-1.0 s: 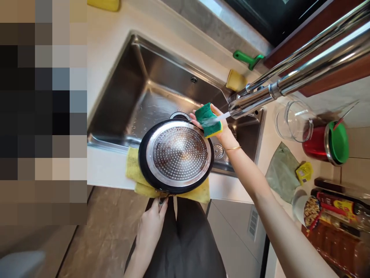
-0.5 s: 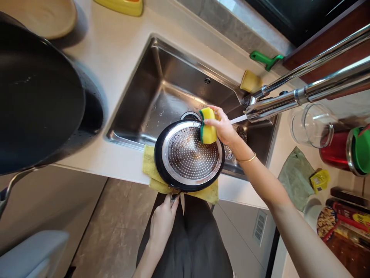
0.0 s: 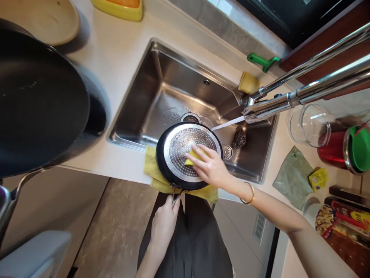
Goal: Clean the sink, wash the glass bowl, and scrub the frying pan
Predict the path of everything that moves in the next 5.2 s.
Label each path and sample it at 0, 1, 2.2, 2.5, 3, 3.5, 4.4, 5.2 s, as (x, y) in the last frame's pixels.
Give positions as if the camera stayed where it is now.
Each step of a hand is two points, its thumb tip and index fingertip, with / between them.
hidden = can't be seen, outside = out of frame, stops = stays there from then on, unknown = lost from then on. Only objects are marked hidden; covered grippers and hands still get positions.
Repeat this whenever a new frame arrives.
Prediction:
small black frying pan with steel handle: (188, 156) (188, 155) (187, 120) (197, 110) (201, 111) (200, 115) (197, 120) (195, 115)
yellow and green sponge: (194, 157) (197, 163) (213, 129) (211, 135) (206, 120) (214, 123) (220, 123) (219, 121)
left hand: (178, 198)/(175, 197) (186, 198)/(181, 209) (195, 135)/(199, 147) (210, 135)/(206, 146) (202, 143)/(202, 151) (198, 147)/(197, 153) (193, 153)/(189, 159) (191, 155)/(186, 163)
right hand: (196, 162)/(188, 151) (198, 174)/(188, 167) (212, 123)/(208, 121) (210, 129)/(210, 131) (207, 129)/(200, 123) (214, 113)/(210, 112) (214, 119)/(216, 113) (215, 112)/(213, 109)

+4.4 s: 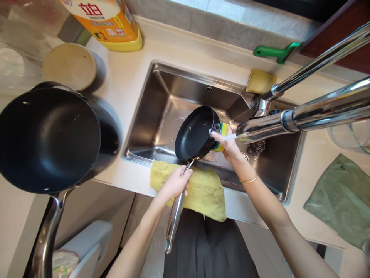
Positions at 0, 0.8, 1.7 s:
small black frying pan with steel handle: (197, 134) (194, 129) (181, 133)
left hand: (193, 170)/(188, 177) (190, 173)/(185, 180) (185, 185)/(182, 190)

